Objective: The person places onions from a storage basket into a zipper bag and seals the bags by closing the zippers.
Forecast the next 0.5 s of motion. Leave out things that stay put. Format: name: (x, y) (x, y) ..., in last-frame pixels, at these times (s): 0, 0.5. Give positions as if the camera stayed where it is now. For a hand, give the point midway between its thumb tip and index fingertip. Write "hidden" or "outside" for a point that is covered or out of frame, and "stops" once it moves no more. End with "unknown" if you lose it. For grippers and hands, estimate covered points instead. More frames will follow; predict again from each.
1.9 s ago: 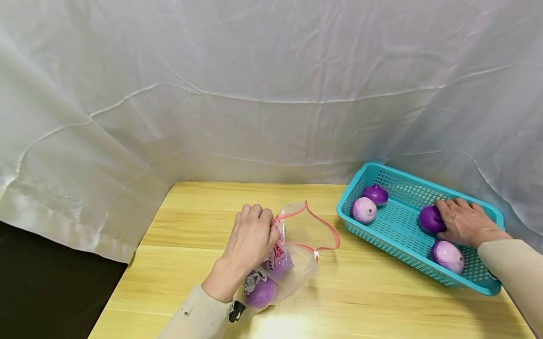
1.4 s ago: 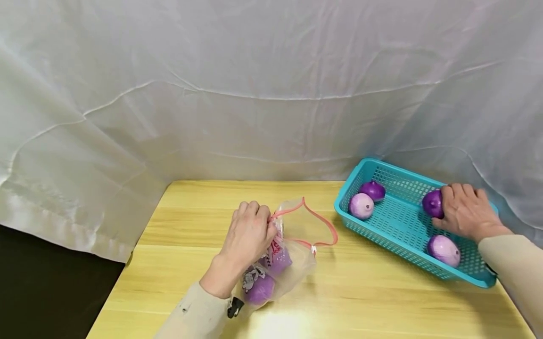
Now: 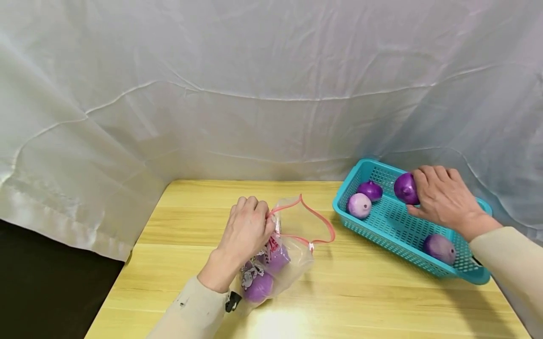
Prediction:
dark purple onion: (408, 188) (388, 186)
right hand: (415, 192) (394, 189)

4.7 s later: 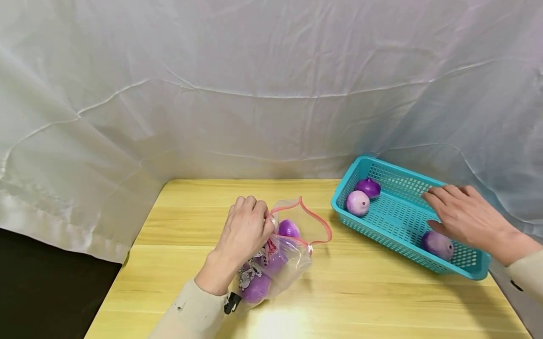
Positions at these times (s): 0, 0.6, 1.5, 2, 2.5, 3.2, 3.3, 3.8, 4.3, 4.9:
large pale purple onion: (438, 246) (438, 246) (430, 230) (429, 230) (420, 222) (423, 221) (424, 219) (424, 205) (422, 193) (414, 187)
right hand: (428, 211) (446, 231) (435, 223) (434, 223) (425, 224) (426, 224) (426, 222) (426, 208) (428, 197) (417, 189)

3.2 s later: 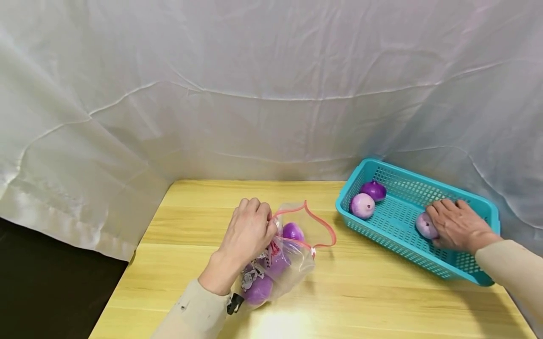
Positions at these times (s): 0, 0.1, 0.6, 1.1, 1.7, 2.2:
large pale purple onion: (429, 225) (429, 223) (429, 209) (428, 196) (419, 191) (399, 187)
right hand: (432, 228) (432, 226) (432, 212) (434, 201) (423, 192) (406, 189)

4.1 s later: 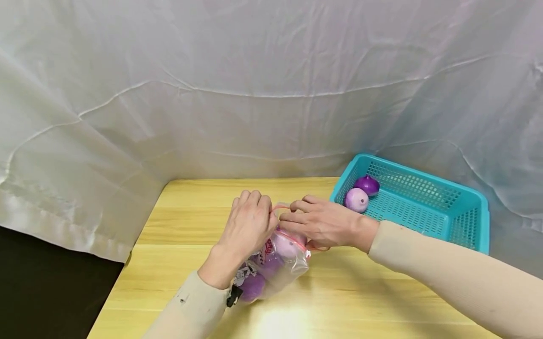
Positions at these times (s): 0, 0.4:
large pale purple onion: (288, 242) (278, 264)
right hand: (294, 236) (307, 226)

